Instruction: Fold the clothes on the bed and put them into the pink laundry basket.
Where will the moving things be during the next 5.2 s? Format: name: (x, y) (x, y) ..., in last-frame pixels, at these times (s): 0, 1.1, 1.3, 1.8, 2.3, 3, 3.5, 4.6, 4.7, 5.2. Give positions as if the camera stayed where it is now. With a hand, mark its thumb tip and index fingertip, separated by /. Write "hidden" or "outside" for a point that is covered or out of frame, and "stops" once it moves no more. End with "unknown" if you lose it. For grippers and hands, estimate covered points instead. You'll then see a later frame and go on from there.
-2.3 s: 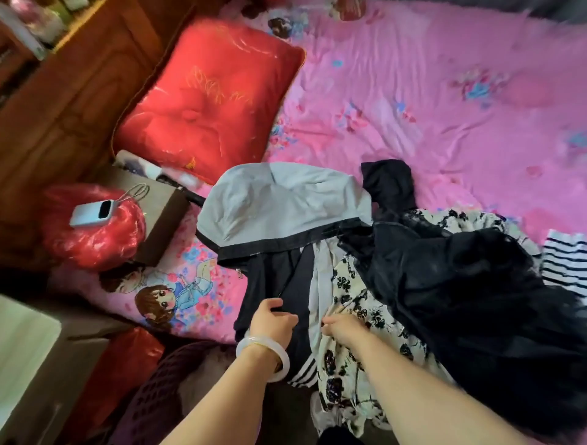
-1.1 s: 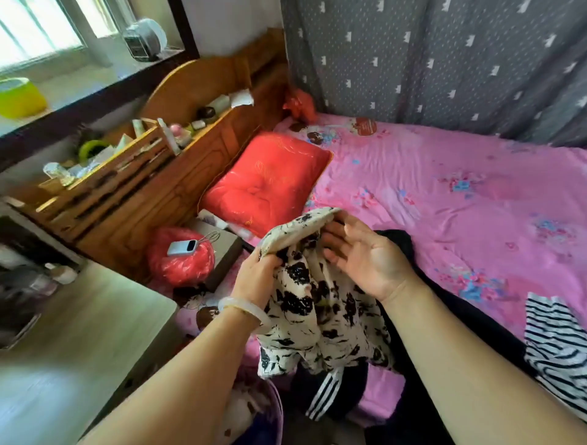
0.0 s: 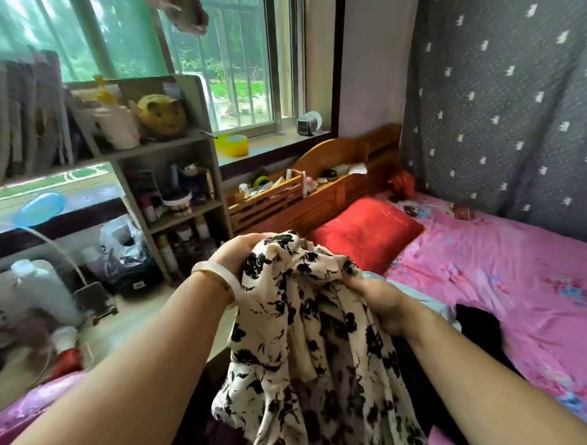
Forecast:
cream garment with black floral print: (307, 344) (322, 380) (317, 371) (327, 353) (341, 341) (339, 334) (331, 335) (334, 375) (341, 373) (332, 354)
left hand: (275, 237)/(290, 242) (305, 368)/(313, 352) (315, 342)/(333, 337) (291, 262)/(321, 275) (311, 263)/(333, 273) (279, 309)/(283, 309) (258, 287)/(270, 304) (331, 321)/(326, 312) (338, 322)/(336, 317) (318, 309)/(325, 296)
right hand: (335, 269)/(321, 285) (320, 251)/(322, 253) (306, 252)/(305, 251) (373, 313)/(381, 372) (368, 273)/(344, 277) (370, 263)/(362, 257) (386, 266)/(378, 263) (299, 293)/(308, 281) (296, 294)/(301, 298) (342, 269)/(326, 312)

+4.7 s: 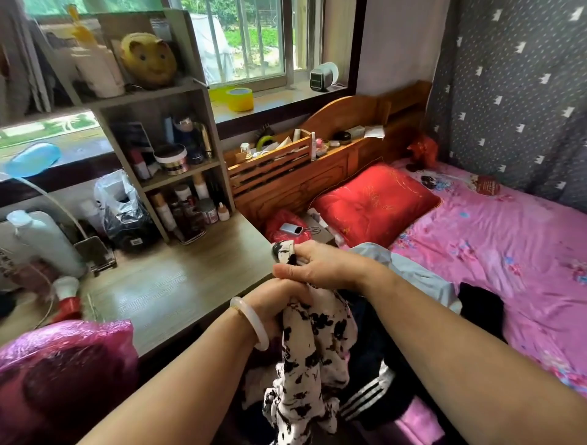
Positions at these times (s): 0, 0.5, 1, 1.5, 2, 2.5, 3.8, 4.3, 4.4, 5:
cream garment with black floral print: (312, 349) (306, 329) (299, 313) (298, 315) (296, 314) (290, 335) (313, 305) (333, 327) (334, 349) (301, 330)
left hand: (316, 298)/(317, 291) (295, 283)/(306, 269) (265, 286)/(269, 267) (261, 267)/(262, 263) (271, 247)/(259, 243) (259, 251)/(258, 260) (314, 310)/(316, 288) (317, 319)/(322, 310) (312, 310)/(317, 303) (284, 265)/(273, 265)
right hand: (268, 267)/(279, 270) (327, 242)/(307, 285) (321, 259)/(320, 248) (319, 263)/(325, 230) (319, 238)/(329, 234) (307, 256)/(313, 263) (304, 198)/(296, 175) (328, 209)/(347, 188) (307, 231)/(322, 199) (306, 276)/(306, 266)

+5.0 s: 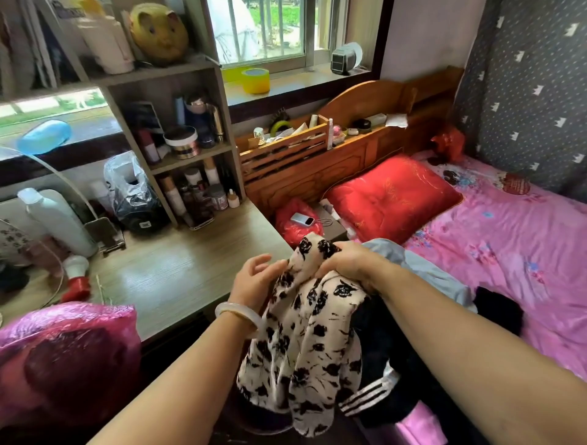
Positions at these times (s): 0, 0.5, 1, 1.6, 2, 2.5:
cream garment with black floral print: (305, 330) (290, 275) (275, 314) (272, 349) stops
black pants: (427, 376) (427, 376) (427, 376) (427, 376) (427, 376) (433, 324)
left hand: (290, 262)/(279, 261) (246, 254)/(280, 258) (240, 287)/(257, 296) (250, 321)/(248, 326) (252, 338)/(243, 336) (333, 322)/(332, 315)
right hand: (313, 276)/(313, 265) (307, 240)/(295, 244) (292, 291)/(278, 292) (278, 327)/(275, 330) (304, 344)/(313, 331) (392, 344)/(389, 336)

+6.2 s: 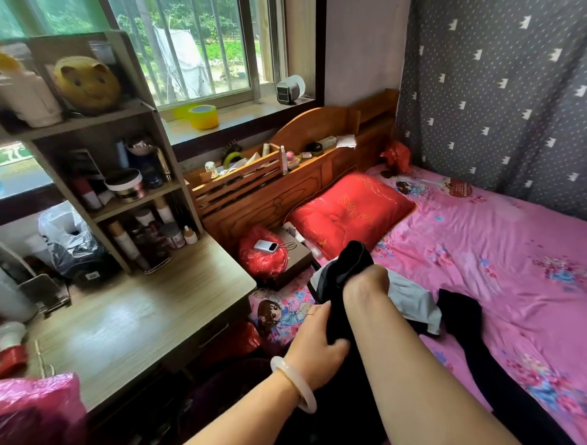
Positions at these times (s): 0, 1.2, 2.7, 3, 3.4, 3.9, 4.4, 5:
black pants: (344, 367) (303, 346) (232, 329) (248, 314) (243, 335) (239, 356) (247, 311) (242, 252)
left hand: (347, 337)/(344, 302) (275, 283)/(282, 265) (242, 306)/(224, 256) (256, 279)/(259, 268) (258, 269)/(252, 277) (249, 287)/(260, 291) (292, 337)/(247, 258) (207, 290)/(195, 285)
right hand: (352, 263)/(360, 258) (313, 277)/(320, 278) (264, 263)/(234, 235) (280, 228)/(266, 229) (270, 330)/(261, 300) (267, 308)/(239, 275) (264, 238)/(263, 242) (274, 211)/(256, 224)

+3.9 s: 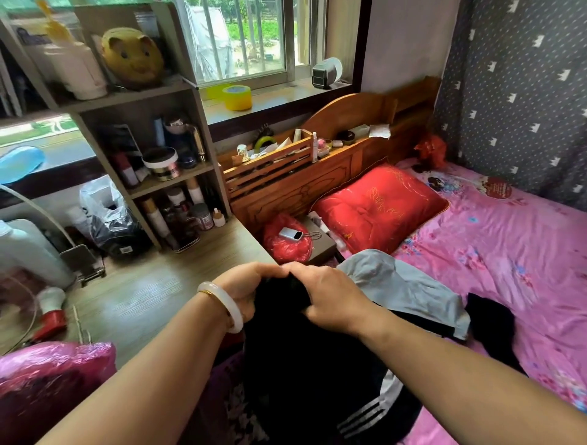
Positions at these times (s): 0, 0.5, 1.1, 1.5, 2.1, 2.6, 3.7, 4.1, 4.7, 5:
black pants: (298, 353) (306, 306) (295, 242) (303, 268) (284, 278) (265, 354) (268, 359) (299, 360) stops
gray and black jacket with white stripes: (399, 317) (399, 317) (399, 317) (399, 317) (399, 317) (399, 317) (399, 317) (351, 280) (439, 247) (455, 240)
left hand: (291, 277)/(300, 282) (334, 333)/(286, 247) (242, 275)/(229, 269) (269, 273)/(266, 282) (257, 287)/(261, 284) (248, 364)/(242, 361) (255, 359)/(251, 353) (307, 349)/(304, 342) (371, 275)/(379, 271) (400, 184)/(409, 188)
right hand: (305, 300)/(279, 264) (307, 228)/(306, 232) (320, 200)/(303, 213) (339, 261)/(311, 280) (328, 269)/(315, 273) (298, 353)/(294, 348) (307, 357)/(309, 347) (364, 355)/(358, 353) (392, 308)/(393, 290) (411, 311)/(416, 300)

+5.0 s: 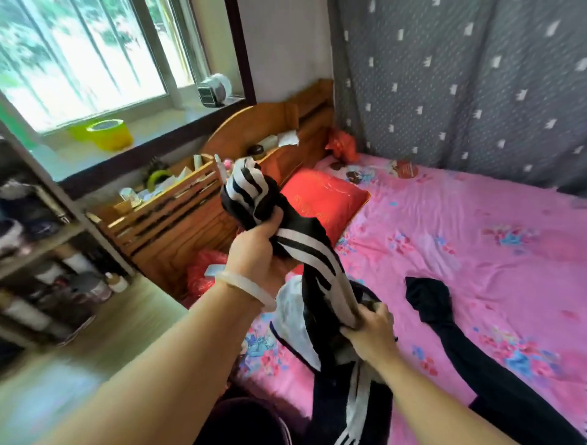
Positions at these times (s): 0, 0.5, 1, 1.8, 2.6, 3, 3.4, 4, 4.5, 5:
gray and black jacket with white stripes: (321, 298) (338, 325) (316, 350) (320, 352) (343, 403) (337, 388) (333, 386) (326, 368) (308, 346) (303, 346)
left hand: (280, 210)/(292, 212) (293, 272)/(278, 263) (285, 292)/(279, 298) (236, 303)/(251, 293) (315, 396)/(280, 374) (279, 389)/(252, 385) (314, 406)/(282, 410) (279, 321)/(295, 312) (291, 298)/(317, 292) (303, 327)/(295, 294)
right hand: (345, 334)/(349, 318) (348, 260)/(341, 266) (320, 238)/(320, 225) (324, 319)/(317, 327) (340, 365)/(323, 340) (360, 309)/(353, 310) (331, 296)/(352, 305) (327, 286)/(319, 287) (316, 304)/(282, 259) (296, 227)/(282, 246)

